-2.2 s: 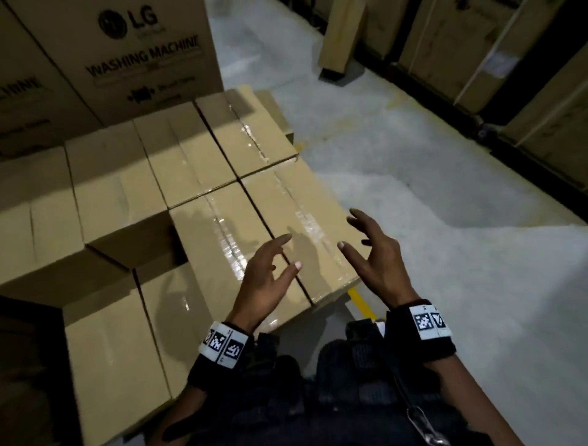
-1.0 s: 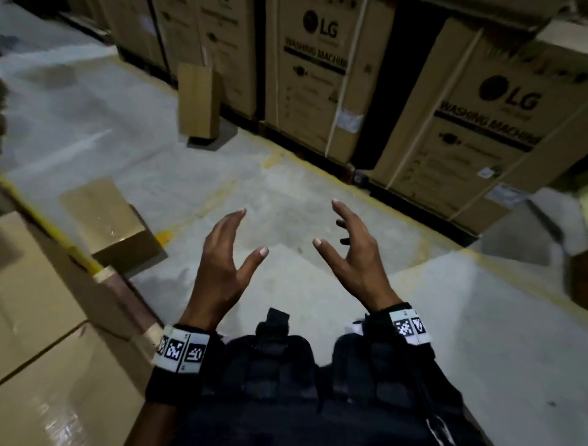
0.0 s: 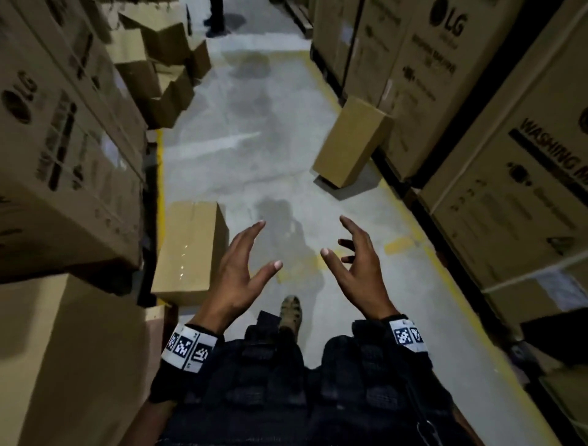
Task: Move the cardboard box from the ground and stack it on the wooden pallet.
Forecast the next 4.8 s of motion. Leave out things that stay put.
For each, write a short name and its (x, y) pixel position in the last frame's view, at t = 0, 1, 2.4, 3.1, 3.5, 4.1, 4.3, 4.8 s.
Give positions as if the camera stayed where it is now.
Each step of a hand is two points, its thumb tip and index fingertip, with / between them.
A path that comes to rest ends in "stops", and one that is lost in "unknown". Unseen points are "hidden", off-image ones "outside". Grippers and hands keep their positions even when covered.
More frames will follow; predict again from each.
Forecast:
cardboard box with yellow-brown tape: (353, 143) (353, 143) (358, 136) (336, 134) (317, 170) (303, 193) (300, 198) (294, 208)
left hand: (277, 263)/(263, 222) (352, 80)/(349, 70) (351, 109)/(342, 107) (331, 105)/(322, 118) (312, 144)/(305, 157) (297, 177)/(287, 189) (294, 187)/(286, 196) (300, 202)/(277, 206)
right hand: (324, 251)/(340, 218) (384, 74)/(393, 70) (370, 118)/(379, 118) (363, 108)/(362, 109) (341, 133)/(337, 135) (312, 163)/(316, 151) (307, 169)/(310, 161) (302, 185)/(299, 175)

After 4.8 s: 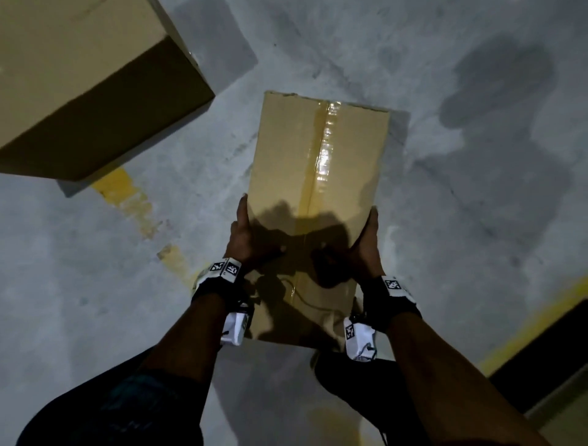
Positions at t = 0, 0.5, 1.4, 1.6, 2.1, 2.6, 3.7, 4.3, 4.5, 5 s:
cardboard box with yellow-brown tape: (311, 216) (291, 239) hidden hidden hidden hidden hidden hidden hidden hidden
left hand: (284, 248)/(248, 194) (237, 318)/(155, 201) unknown
right hand: (318, 240)/(370, 203) (319, 324)/(445, 213) unknown

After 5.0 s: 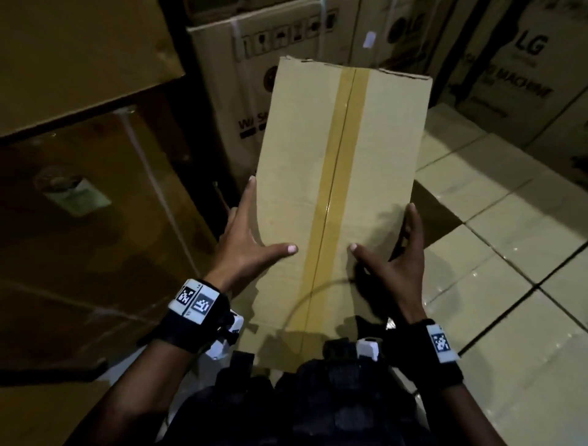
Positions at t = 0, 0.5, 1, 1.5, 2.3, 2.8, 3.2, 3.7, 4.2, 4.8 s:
cardboard box with yellow-brown tape: (329, 207) (354, 195) (359, 215) (366, 241) (369, 236) (374, 237) (375, 237) (381, 231) stops
left hand: (297, 249)/(249, 178) (335, 179)/(326, 144) (345, 179)/(355, 165) (346, 218)/(355, 203) (295, 246)/(323, 211) (304, 249)/(330, 213) (302, 247)/(333, 217) (375, 230)/(400, 207) (438, 335)/(495, 314) outside
right hand: (352, 250)/(409, 205) (371, 194)/(420, 182) (361, 208)/(405, 217) (362, 238)/(390, 251) (316, 286)/(357, 267) (338, 293)/(357, 278) (335, 287)/(361, 272) (383, 256)/(423, 262) (456, 390)/(545, 437) unknown

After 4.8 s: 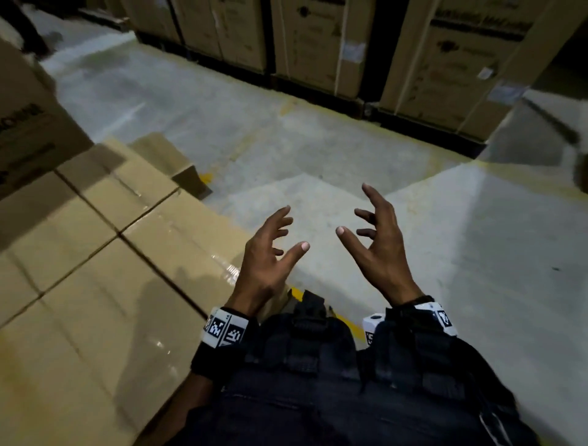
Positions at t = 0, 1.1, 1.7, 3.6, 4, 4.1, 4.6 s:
cardboard box with clear tape: (169, 161) (169, 161) (169, 161) (154, 155) (144, 129) (139, 116) (89, 30)
left hand: (302, 245)/(284, 208) (274, 64)/(254, 49) (181, 66)/(159, 59) (154, 163)/(130, 163) (145, 138)/(120, 139) (138, 127)/(112, 126) (106, 64)/(64, 55)
right hand: (339, 230)/(363, 190) (295, 38)/(294, 18) (200, 40)/(196, 28) (167, 157)/(168, 160) (159, 130)/(162, 126) (154, 119)/(155, 114) (118, 48)/(115, 26)

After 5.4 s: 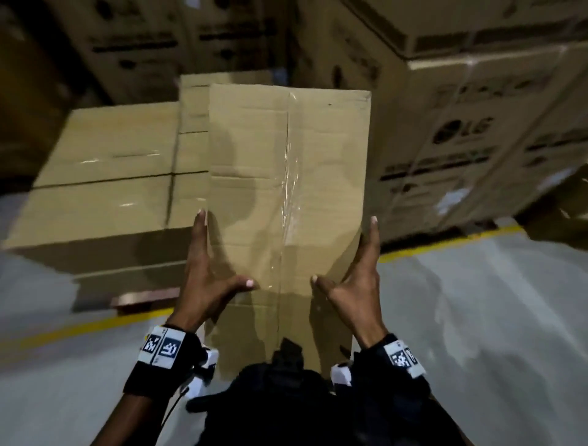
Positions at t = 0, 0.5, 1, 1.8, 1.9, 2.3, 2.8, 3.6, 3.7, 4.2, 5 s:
cardboard box with clear tape: (287, 221) outside outside outside outside outside outside outside outside (13, 25) (71, 37)
left hand: (260, 283)/(208, 208) outside outside outside outside outside outside outside outside (16, 40)/(30, 18) (86, 45)/(97, 43)
right hand: (315, 278)/(378, 216) (41, 350)/(57, 242) outside outside outside outside outside outside outside (18, 37)/(40, 29) (68, 42)/(84, 43)

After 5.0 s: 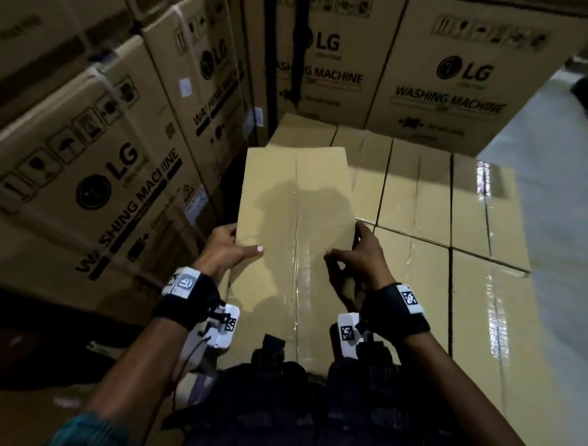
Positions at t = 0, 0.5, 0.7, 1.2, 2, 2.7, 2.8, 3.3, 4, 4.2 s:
cardboard box with clear tape: (296, 253) (221, 207) (210, 211) (218, 236) (232, 269) (234, 268) (233, 269) (243, 256) stops
left hand: (259, 255)/(253, 237) (192, 186)/(179, 182) (180, 187)/(168, 179) (182, 223)/(171, 218) (213, 252)/(199, 248) (201, 308)/(166, 294) (203, 313)/(157, 312) (210, 310)/(174, 298) (213, 311)/(172, 299) (233, 318)/(188, 326)
right hand: (330, 256)/(338, 233) (247, 224)/(266, 193) (228, 231)/(264, 202) (234, 259)/(267, 232) (247, 284)/(277, 263) (249, 308)/(266, 284) (246, 313)/(264, 288) (252, 308)/(262, 293) (251, 336)/(263, 307) (269, 348)/(280, 317)

